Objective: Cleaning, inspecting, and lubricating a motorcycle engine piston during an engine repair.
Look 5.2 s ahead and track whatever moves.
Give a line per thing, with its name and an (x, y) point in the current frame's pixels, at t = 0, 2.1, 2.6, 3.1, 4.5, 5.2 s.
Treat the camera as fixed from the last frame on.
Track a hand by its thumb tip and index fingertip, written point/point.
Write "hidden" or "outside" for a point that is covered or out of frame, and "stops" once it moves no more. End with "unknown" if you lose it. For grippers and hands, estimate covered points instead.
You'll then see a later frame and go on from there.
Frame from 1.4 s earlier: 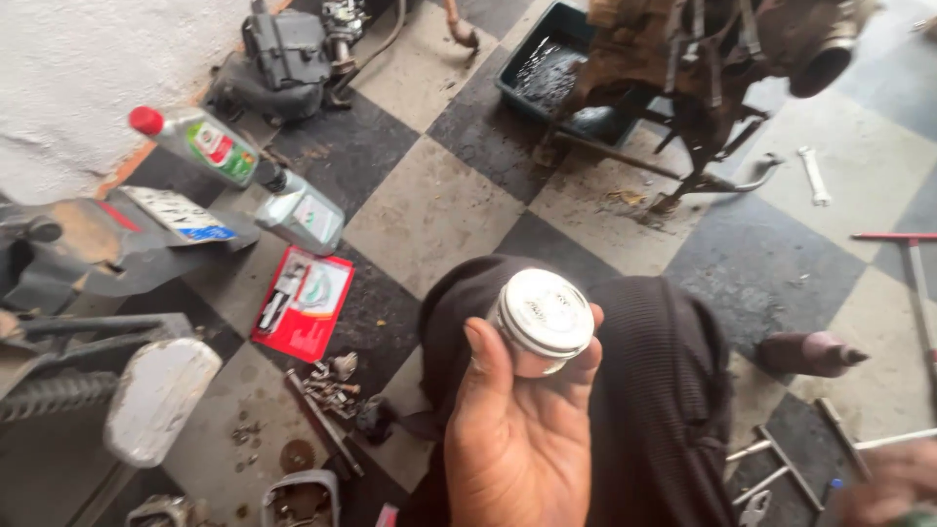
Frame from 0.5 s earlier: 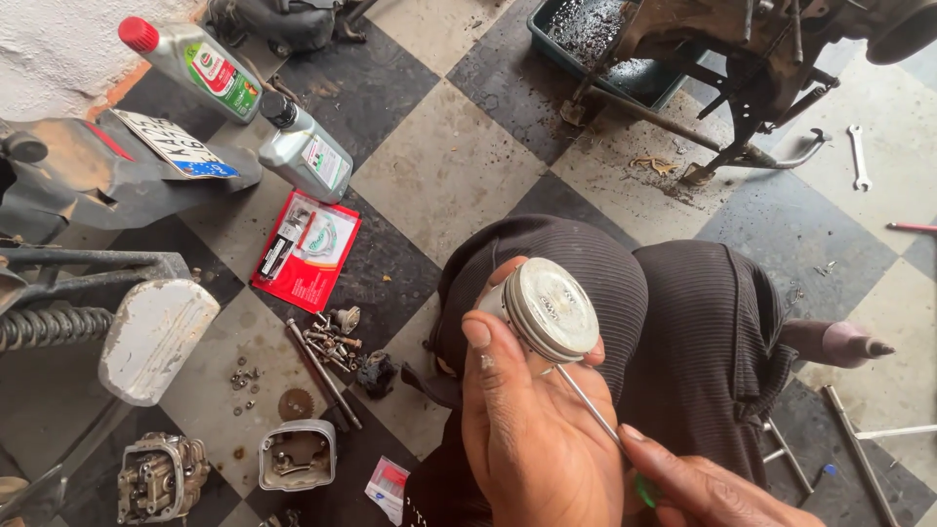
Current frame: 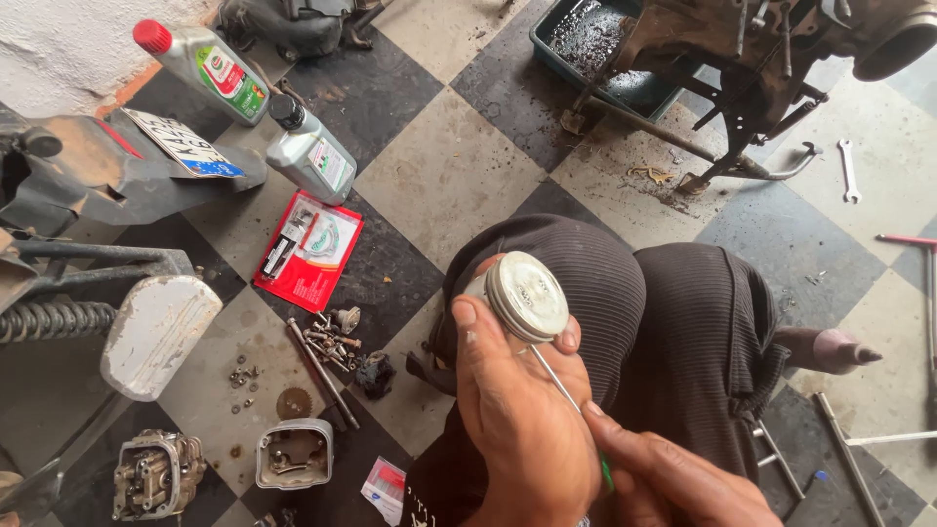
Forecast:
silver engine piston: (518, 302) (657, 431) (665, 447) (662, 447) (527, 357) (521, 357)
green-handled screwdriver: (593, 436) (777, 510) (807, 506) (851, 500) (633, 398) (623, 398)
left hand: (452, 307)/(514, 272) (679, 468)/(654, 396) outside/(624, 367) (696, 460)/(674, 409) (527, 367)/(538, 306) (516, 359)/(533, 305)
right hand: (619, 457)/(596, 411) outside/(788, 523) unknown

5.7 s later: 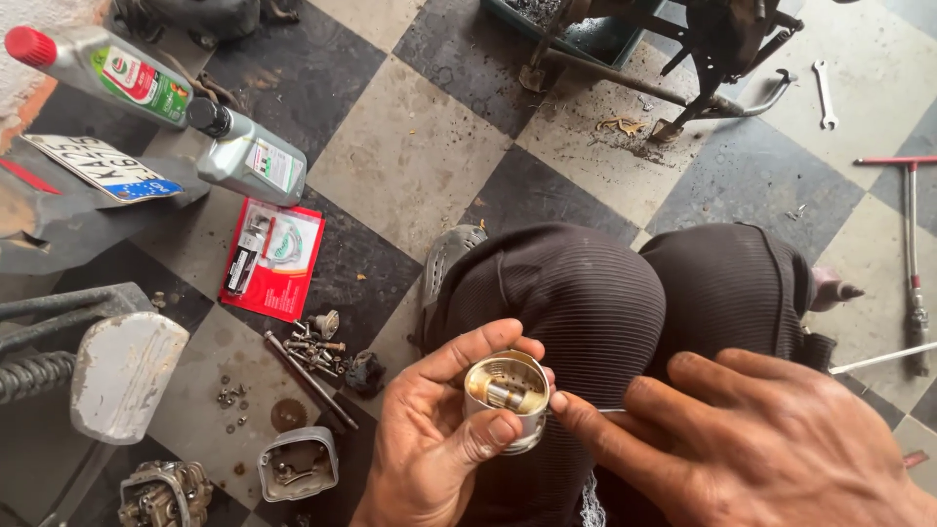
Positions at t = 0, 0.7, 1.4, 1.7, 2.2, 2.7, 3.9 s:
silver engine piston: (507, 400) (544, 452) (542, 454) (556, 439) (535, 426) (535, 426) (510, 411)
green-handled screwdriver: (621, 413) (695, 416) (688, 408) (687, 418) (717, 413) (699, 444) (679, 431)
left hand: (511, 424)/(513, 332) (570, 515)/(545, 348) (602, 504)/(554, 396) (605, 485)/(561, 370) (588, 437)/(540, 370) (588, 421)/(548, 374) (558, 387)/(488, 361)
right hand: (636, 488)/(584, 402) (653, 468)/(624, 420) (629, 457)/(607, 409) (637, 439)/(676, 422) (612, 414)/(664, 416) (594, 432)/(645, 442) (586, 434)/(640, 433)

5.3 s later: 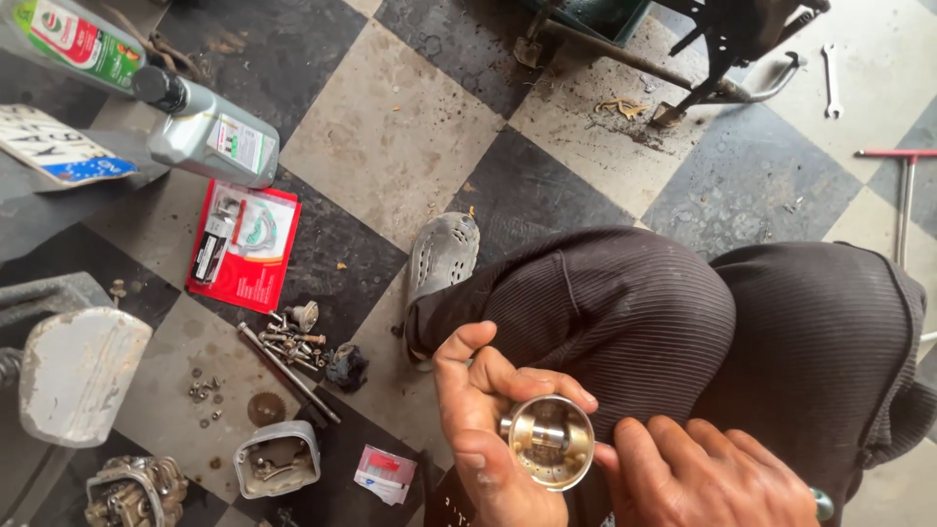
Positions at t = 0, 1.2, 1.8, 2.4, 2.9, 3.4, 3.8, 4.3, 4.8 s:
silver engine piston: (549, 442) (575, 504) (628, 503) (638, 499) (651, 507) (655, 483) (669, 480) (670, 480) (664, 476)
green-handled screwdriver: (703, 480) (806, 444) (785, 453) (765, 422) (760, 393) (792, 416) (776, 387) (778, 400) (782, 400)
left hand: (459, 450)/(495, 328) (547, 460)/(512, 251) (636, 459)/(537, 244) (613, 451)/(522, 237) (658, 454)/(548, 243) (654, 427)/(552, 229) (654, 420)/(545, 229) (660, 411)/(554, 228) (655, 401)/(558, 227)
right hand: (604, 453)/(658, 469) (671, 447)/(735, 443) (648, 457)/(684, 446) (676, 455)/(617, 387) (665, 440)/(613, 383) (686, 447)/(652, 388) (688, 408)/(654, 345) (685, 414)/(658, 364) (690, 425)/(650, 373)

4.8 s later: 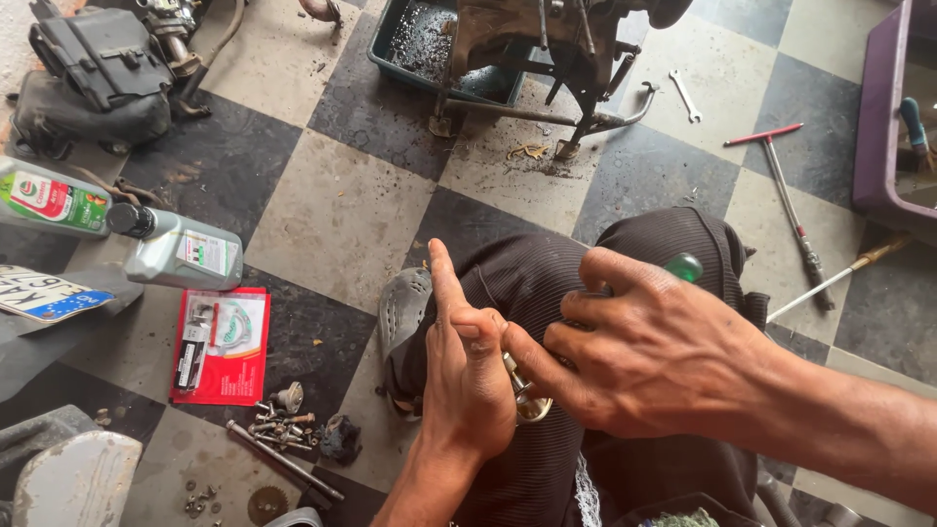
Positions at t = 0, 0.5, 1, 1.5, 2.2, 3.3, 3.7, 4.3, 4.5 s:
silver engine piston: (527, 392) (530, 403) (475, 416) (494, 419) (408, 77) (423, 271) stops
green-handled screwdriver: (611, 315) (615, 307) (816, 309) hidden hidden hidden hidden hidden hidden
grey oil bottle: (184, 252) (184, 252) (184, 252) (184, 252) (184, 252) (139, 247) (219, 182) (248, 177) (258, 178)
black bottle cap: (127, 220) (127, 220) (127, 220) (127, 220) (127, 220) (144, 211) (241, 149) (297, 111) (315, 144)
left hand: (471, 324)/(427, 247) (469, 323)/(427, 248) (406, 349)/(436, 281) (360, 347)/(482, 282) outside (183, 263)/(127, 260) (255, 207)/(205, 180) (266, 218)/(237, 175) (270, 223)/(251, 171)
right hand: (561, 360)/(517, 329) (558, 376)/(528, 350) (795, 293)/(769, 281) (669, 440)/(666, 438) (397, 165)/(373, 34) (295, 196)/(261, 167) (247, 166)/(241, 138) (318, 141)/(288, 132) (339, 169)/(327, 139)

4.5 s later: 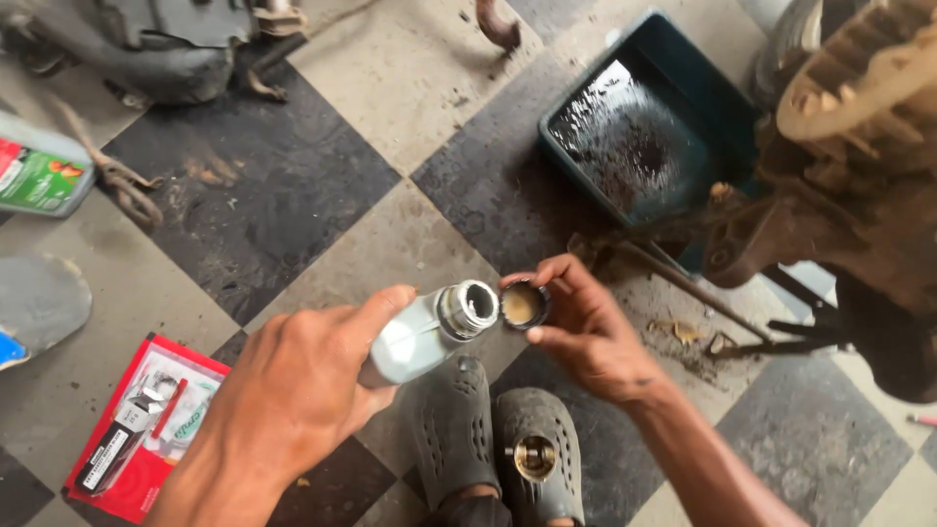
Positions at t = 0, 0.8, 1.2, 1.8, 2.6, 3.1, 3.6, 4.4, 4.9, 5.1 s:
silver engine piston: (533, 457) (533, 457) (533, 457) (533, 457) (533, 457) (533, 457) (533, 457) (533, 461) (570, 427) (574, 428)
grey oil bottle: (417, 337) (436, 373) (432, 374) (423, 375) (298, 300) (242, 247) (225, 240) stops
black bottle cap: (521, 305) (512, 319) (509, 323) (504, 326) (522, 318) (594, 370) (596, 395) stops
left hand: (390, 383)/(398, 288) (390, 422)/(411, 356) (386, 418)/(411, 357) (378, 412)/(405, 359) (309, 345)/(299, 255) (256, 282)/(194, 232) (255, 296)/(186, 282) (525, 484)/(541, 430) (563, 445)/(571, 394) (568, 443)/(579, 394)
right hand: (525, 339)/(532, 288) (494, 359)/(486, 309) (493, 361)/(483, 312) (491, 363)/(480, 314) (504, 358)/(510, 296) (578, 398)/(596, 357) (581, 415)/(611, 383) (593, 416)/(601, 393) (597, 448)/(584, 427) (592, 459)/(581, 432)

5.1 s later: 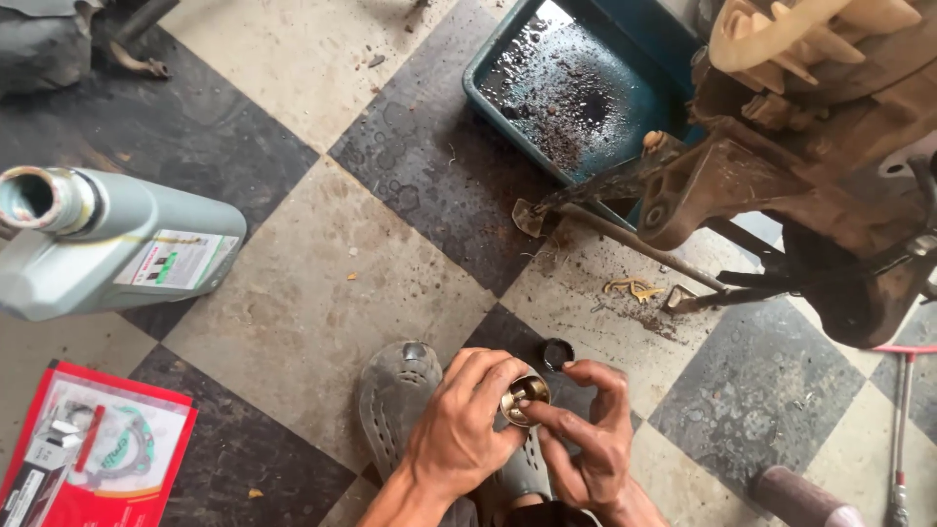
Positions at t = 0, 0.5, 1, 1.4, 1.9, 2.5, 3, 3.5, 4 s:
silver engine piston: (524, 400) (522, 375) (517, 362) (531, 363) (540, 359) (537, 359) (540, 372) (535, 373) (541, 384)
left hand: (518, 416)/(523, 367) (524, 394)/(516, 344) (522, 385)/(507, 327) (528, 385)/(529, 326) (535, 376)/(537, 322) (539, 372)/(519, 329) (524, 382)/(535, 329) (532, 387)/(528, 340) (536, 383)/(534, 340)
right hand: (545, 428)/(530, 404) (587, 429)/(566, 379) (562, 381)/(563, 361) (604, 445)/(558, 382) (575, 440)/(545, 379) (513, 403)/(544, 353) (520, 416)/(536, 377) (514, 421)/(539, 381) (506, 445)/(530, 368)

